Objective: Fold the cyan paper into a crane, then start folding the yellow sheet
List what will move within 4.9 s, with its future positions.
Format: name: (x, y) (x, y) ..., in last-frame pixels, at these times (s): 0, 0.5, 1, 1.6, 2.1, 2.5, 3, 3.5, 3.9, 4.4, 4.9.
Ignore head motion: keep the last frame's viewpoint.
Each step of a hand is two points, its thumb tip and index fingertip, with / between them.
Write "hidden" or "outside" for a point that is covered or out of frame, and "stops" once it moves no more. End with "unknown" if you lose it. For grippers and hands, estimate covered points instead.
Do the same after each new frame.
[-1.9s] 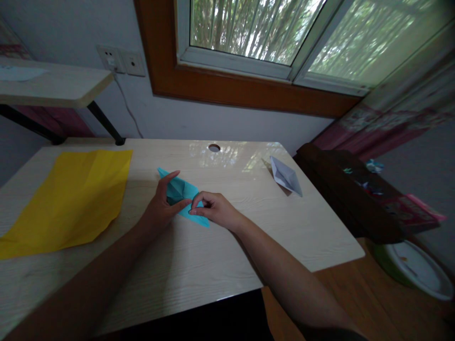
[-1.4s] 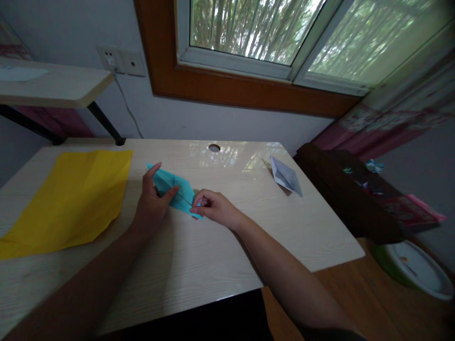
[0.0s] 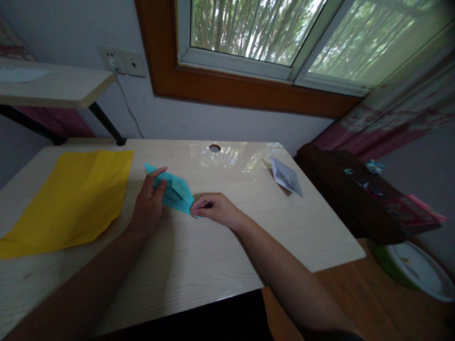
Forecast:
folded cyan paper: (173, 189) (176, 184) (174, 186) (172, 188) (172, 189) (180, 191) (182, 193) (181, 192) (190, 182) (189, 182) (180, 181)
left hand: (166, 181)/(165, 169) (178, 187)/(167, 168) (168, 182)/(161, 162) (184, 191)/(157, 161) (178, 187)/(164, 165) (184, 192)/(174, 171) (188, 195)/(174, 173) (184, 192)/(150, 163) (176, 187)/(142, 161) (188, 193)/(194, 191) (183, 189)/(186, 187)
right hand: (192, 214)/(191, 212) (194, 210)/(194, 209) (193, 212)/(193, 210) (193, 214)/(192, 214) (192, 212)/(191, 204) (194, 209)/(191, 199) (189, 210)/(191, 204) (192, 207)/(198, 186) (199, 194)/(202, 190) (204, 194)/(199, 193) (192, 204)/(188, 194)

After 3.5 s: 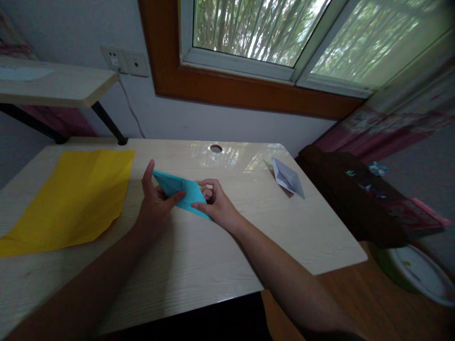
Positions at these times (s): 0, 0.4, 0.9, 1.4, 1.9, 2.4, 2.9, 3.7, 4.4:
folded cyan paper: (183, 192) (191, 182) (190, 183) (181, 181) (176, 185) (187, 201) (198, 183) (202, 181) (205, 180)
left hand: (185, 192)/(152, 163) (177, 187)/(143, 161) (190, 193)/(195, 192) (184, 189)/(187, 187) (180, 189)/(171, 177) (193, 202)/(179, 173) (190, 198)/(179, 172) (192, 205)/(192, 196) (191, 202)/(185, 205)
right hand: (193, 207)/(200, 186) (200, 195)/(203, 191) (205, 194)/(200, 193) (193, 204)/(189, 195) (198, 205)/(188, 201) (199, 205)/(192, 204) (205, 195)/(201, 192) (202, 197)/(201, 194) (205, 190)/(212, 189)

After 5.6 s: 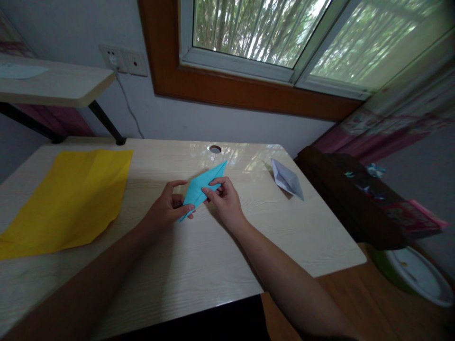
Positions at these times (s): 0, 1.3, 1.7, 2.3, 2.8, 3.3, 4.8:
left hand: (195, 207)/(186, 184) (188, 201)/(187, 195) (189, 201)/(187, 199) (188, 198)/(177, 201) (185, 195)/(174, 196) (186, 196)/(179, 192) (196, 208)/(188, 194)

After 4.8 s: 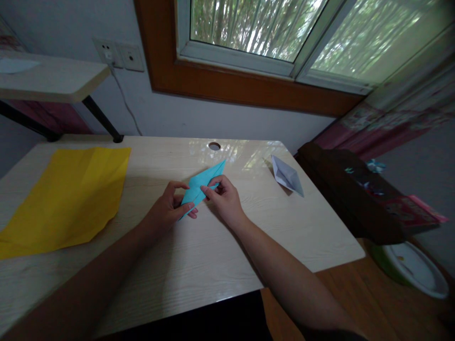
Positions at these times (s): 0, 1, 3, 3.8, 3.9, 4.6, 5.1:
left hand: (195, 205)/(187, 192) (193, 206)/(190, 205) unknown
right hand: (202, 187)/(210, 188) (203, 187)/(211, 187) (201, 188)/(209, 194) (200, 188)/(205, 196) (199, 189)/(204, 196) (200, 189)/(206, 198) (201, 188)/(209, 196)

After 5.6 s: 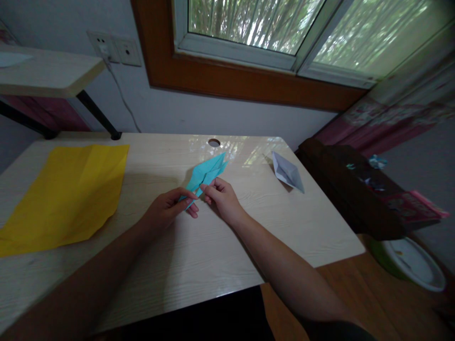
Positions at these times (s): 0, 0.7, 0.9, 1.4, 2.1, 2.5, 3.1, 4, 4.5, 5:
folded cyan paper: (204, 176) (205, 175) (207, 174) (209, 172) (209, 172) (210, 171) (211, 171) (200, 181) (195, 189) (195, 190)
left hand: (193, 200)/(196, 200) (193, 201)/(192, 196) (191, 197)/(190, 193) (189, 195)/(189, 192) (189, 194)/(190, 191) (187, 192)/(191, 188) (183, 194)/(187, 179) (193, 200)/(185, 174) (181, 186)/(185, 182) (185, 189)/(189, 188)
right hand: (201, 186)/(208, 193) (203, 183)/(209, 192) (203, 182)/(209, 192) (204, 181)/(208, 192) (204, 181)/(208, 191) (206, 181)/(209, 190) (206, 180)/(211, 189) (202, 185)/(205, 192) (197, 192)/(200, 199) (197, 191)/(199, 200)

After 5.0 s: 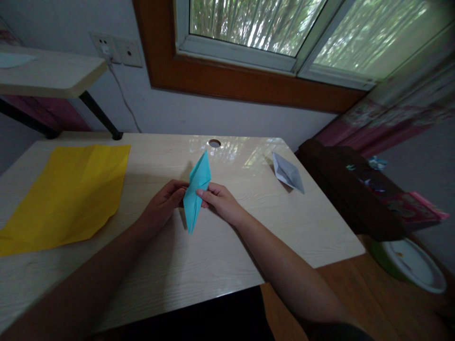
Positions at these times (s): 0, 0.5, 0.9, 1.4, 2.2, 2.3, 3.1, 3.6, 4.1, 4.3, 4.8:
folded cyan paper: (196, 190) (195, 192) (196, 193) (196, 196) (190, 193) (189, 191) (181, 178) (180, 173) (170, 182) (167, 181) (165, 179)
left hand: (186, 189)/(190, 188) (186, 190)/(187, 178) (189, 200)/(195, 192) (193, 214)/(196, 209) (191, 198)/(185, 197) (190, 196)/(184, 195) (181, 185)/(176, 187) (181, 186)/(162, 176) (190, 192)/(187, 184) (186, 186)/(185, 184) (182, 184)/(182, 189)
right hand: (198, 191)/(200, 200) (197, 192)/(202, 201) (199, 192)/(205, 200) (199, 197)/(206, 204) (194, 200)/(200, 203) (194, 201)/(200, 198) (199, 192)/(200, 194) (201, 188)/(206, 187) (196, 193)/(200, 193) (192, 198)/(197, 199) (190, 201)/(195, 189)

